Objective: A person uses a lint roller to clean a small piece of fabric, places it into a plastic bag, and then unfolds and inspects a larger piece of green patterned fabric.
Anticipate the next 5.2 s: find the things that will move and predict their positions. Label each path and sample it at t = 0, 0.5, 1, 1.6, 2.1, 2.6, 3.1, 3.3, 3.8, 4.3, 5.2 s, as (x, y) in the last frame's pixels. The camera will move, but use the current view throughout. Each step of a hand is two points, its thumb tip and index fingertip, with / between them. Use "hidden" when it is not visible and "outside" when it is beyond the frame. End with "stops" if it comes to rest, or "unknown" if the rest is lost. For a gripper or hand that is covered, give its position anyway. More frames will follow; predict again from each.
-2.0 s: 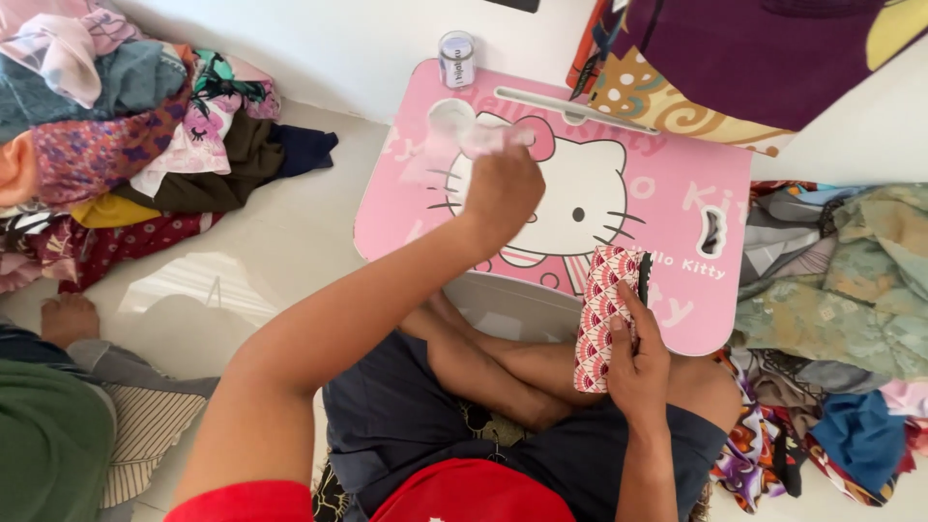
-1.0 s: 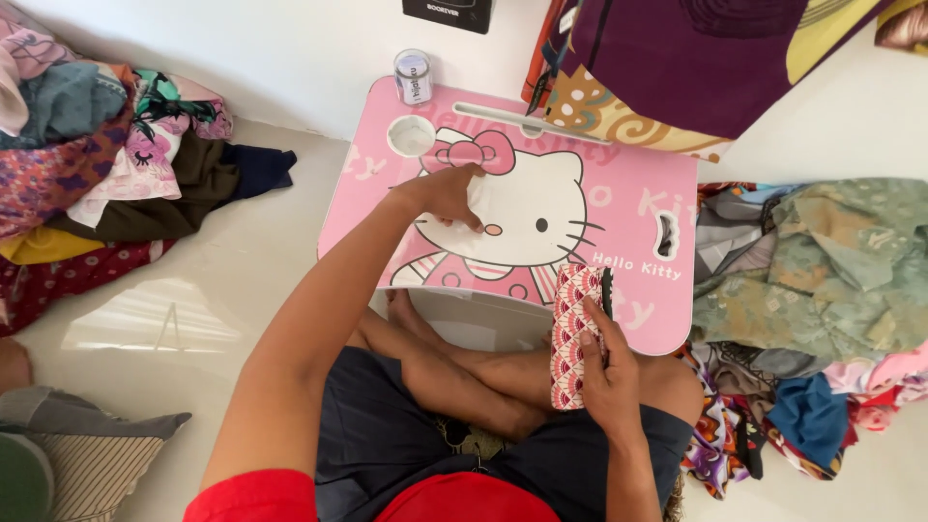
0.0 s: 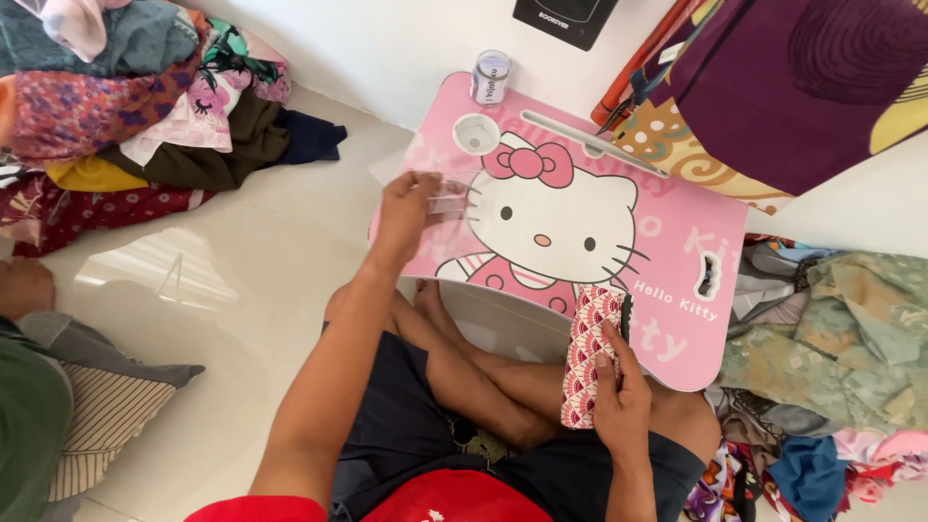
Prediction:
folded floral and red patterned fabric: (594, 355) (574, 368) (549, 362) (558, 343) (552, 340) (549, 329) (561, 294) (575, 290) (571, 291) (564, 288) (557, 289)
clear plastic bag: (423, 188) (519, 235) (515, 237) (528, 244) (536, 241) (554, 251) (560, 266) (577, 273) (574, 277) (565, 288) (568, 297)
left hand: (433, 180)/(442, 178) (504, 233)/(487, 204) (507, 233)/(502, 224) (522, 246)/(508, 226) (530, 258)/(523, 245) (539, 271)/(542, 264) (556, 286)/(549, 263) (575, 319)/(567, 289) (582, 299)/(577, 285) (587, 289)/(568, 271) (562, 268)/(569, 251)
right hand: (600, 360)/(607, 326) (580, 369)/(582, 339) (555, 363)/(555, 330) (572, 341)/(574, 309) (553, 340)/(570, 302) (551, 335)/(585, 294) (564, 344)/(597, 315) (575, 340)/(605, 313) (579, 345)/(606, 320) (576, 356)/(591, 331) (568, 359)/(579, 328)

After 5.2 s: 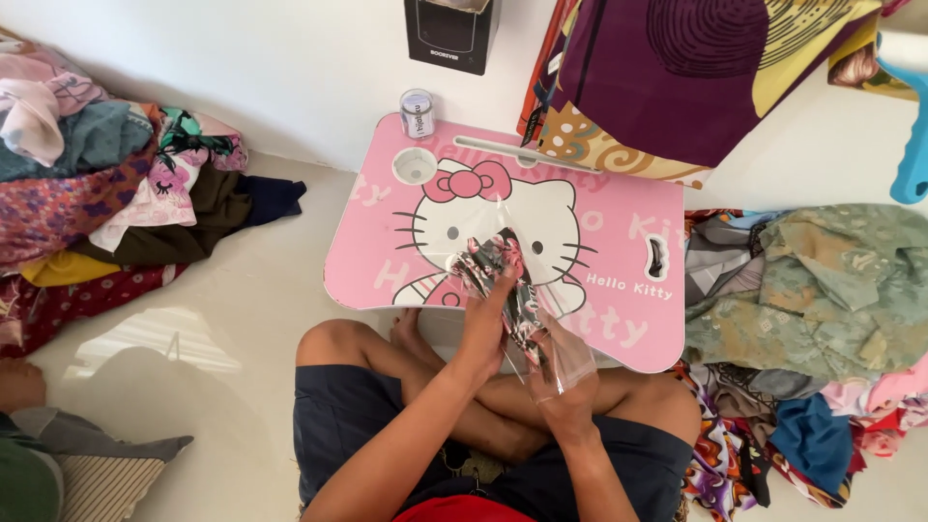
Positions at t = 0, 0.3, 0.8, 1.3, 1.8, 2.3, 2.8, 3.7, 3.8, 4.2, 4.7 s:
folded floral and red patterned fabric: (510, 294) (519, 298) (521, 301) (521, 301) (529, 307) (530, 302) (528, 291) (533, 293) (529, 285) (507, 279) (509, 279)
clear plastic bag: (522, 300) (527, 304) (521, 301) (521, 307) (531, 313) (534, 313) (536, 302) (540, 310) (536, 304) (515, 295) (515, 293)
left hand: (509, 273)/(518, 256) (484, 260)/(512, 271) (469, 240)/(508, 263) (484, 254)/(510, 273) (498, 269)/(509, 294) (509, 269)/(523, 282) (502, 276)/(521, 287) (502, 293)/(513, 296) (500, 292)/(510, 296) (504, 315)/(492, 283) (495, 325)/(498, 319)
right hand: (533, 360)/(536, 328) (532, 358)/(528, 328) (525, 360)/(501, 312) (511, 364)/(489, 319) (520, 354)/(507, 313) (520, 354)/(515, 309) (526, 350)/(519, 300) (541, 342)/(527, 312) (526, 340)/(522, 304) (524, 335)/(502, 302) (497, 349)/(486, 300)

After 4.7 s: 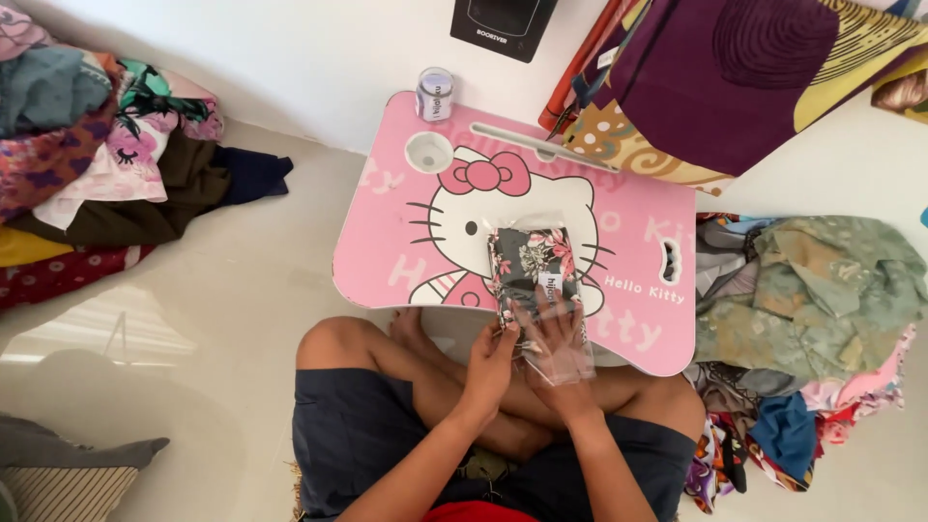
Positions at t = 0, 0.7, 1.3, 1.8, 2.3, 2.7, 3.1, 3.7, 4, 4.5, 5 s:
folded floral and red patterned fabric: (534, 281) (538, 289) (538, 291) (537, 292) (537, 289) (532, 283) (536, 281) (539, 280) (565, 277) (566, 250) (545, 250)
clear plastic bag: (539, 296) (542, 304) (541, 301) (539, 297) (539, 300) (537, 297) (539, 294) (542, 292) (572, 266) (575, 239) (548, 239)
left hand: (512, 326)/(512, 319) (501, 324)/(511, 327) (497, 318)/(511, 324) (496, 318)/(513, 332) (512, 329)/(506, 319) (515, 335)/(505, 321) (486, 355)/(492, 324) (520, 318)/(536, 301) (550, 253)/(560, 223) (548, 202)/(563, 195) (590, 310)/(538, 237)
right hand: (514, 350)/(508, 302) (513, 362)/(512, 313) (521, 347)/(508, 322) (529, 354)/(507, 325) (521, 357)/(517, 303) (537, 338)/(512, 304) (588, 387)/(612, 376) (591, 331)/(591, 318) (649, 269)/(642, 270) (650, 229)/(651, 223) (585, 244)/(591, 247)

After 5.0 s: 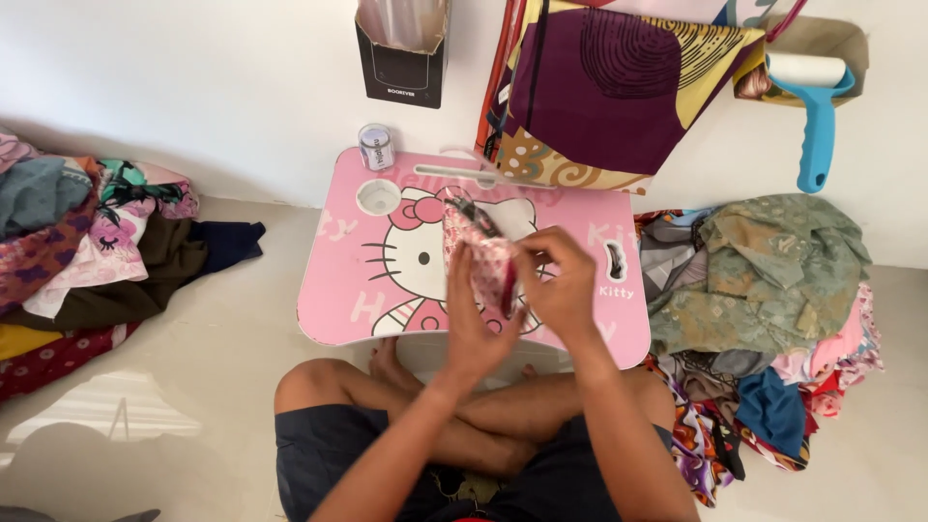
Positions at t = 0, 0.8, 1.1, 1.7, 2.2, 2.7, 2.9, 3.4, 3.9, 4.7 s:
folded floral and red patterned fabric: (483, 257) (497, 235) (516, 206) (507, 261) (509, 275) (509, 264) (505, 270) (508, 284) (524, 275) (520, 257)
clear plastic bag: (483, 246) (500, 206) (516, 208) (508, 277) (509, 293) (509, 283) (505, 288) (508, 297) (527, 256) (523, 244)
left hand: (529, 304)/(470, 245) (473, 192)/(474, 189) (466, 252)/(497, 222) (506, 271)/(505, 233) (506, 256)/(507, 220) (471, 288)/(485, 251) (453, 355)/(480, 304) (467, 332)/(480, 319) (487, 218)/(489, 202) (483, 209)/(482, 203)
right hand: (512, 245)/(516, 247) (532, 195)/(536, 184) (543, 250)/(555, 223) (515, 260)/(522, 223) (513, 263)/(511, 229) (554, 293)/(545, 263) (549, 357)/(537, 312) (547, 337)/(539, 322) (582, 229)/(577, 243) (581, 227)/(588, 224)

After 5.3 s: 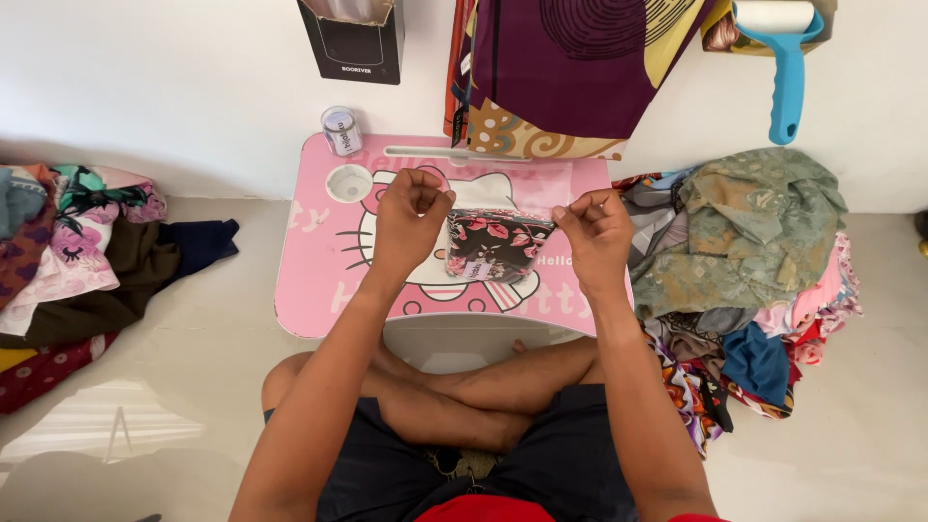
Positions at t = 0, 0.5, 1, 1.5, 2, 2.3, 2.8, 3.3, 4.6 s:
clear plastic bag: (499, 229) (499, 243) (499, 252) (501, 248) (492, 242) (489, 249) (488, 240) stops
left hand: (450, 196)/(441, 188) (449, 219)/(442, 213) (451, 234)/(443, 223) (465, 236)/(471, 224) (467, 193)/(448, 221) (459, 202)/(441, 223) (500, 224)/(478, 186) (489, 225)/(471, 200) (484, 221)/(471, 198)
right hand: (557, 208)/(575, 207) (555, 231)/(553, 224) (535, 267)/(546, 241) (537, 242)/(548, 226) (531, 194)/(531, 204) (512, 202)/(517, 213) (489, 216)/(496, 183) (483, 221)/(487, 196) (488, 220)/(489, 195)

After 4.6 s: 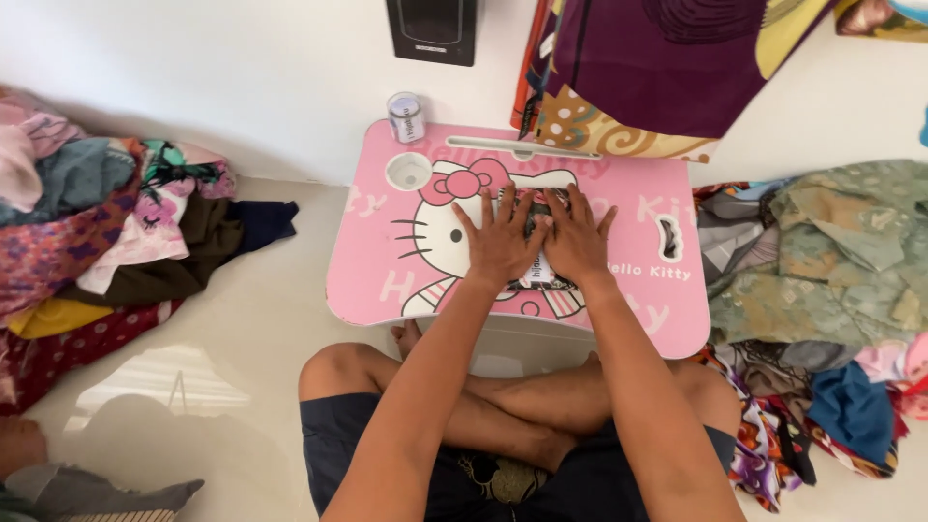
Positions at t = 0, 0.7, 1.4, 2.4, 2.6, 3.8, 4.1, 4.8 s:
right hand: (545, 219)/(547, 194) (539, 221)/(544, 195) (534, 221)/(542, 196) (533, 226)/(540, 196) (532, 228)/(539, 198) (528, 238)/(534, 201) stops

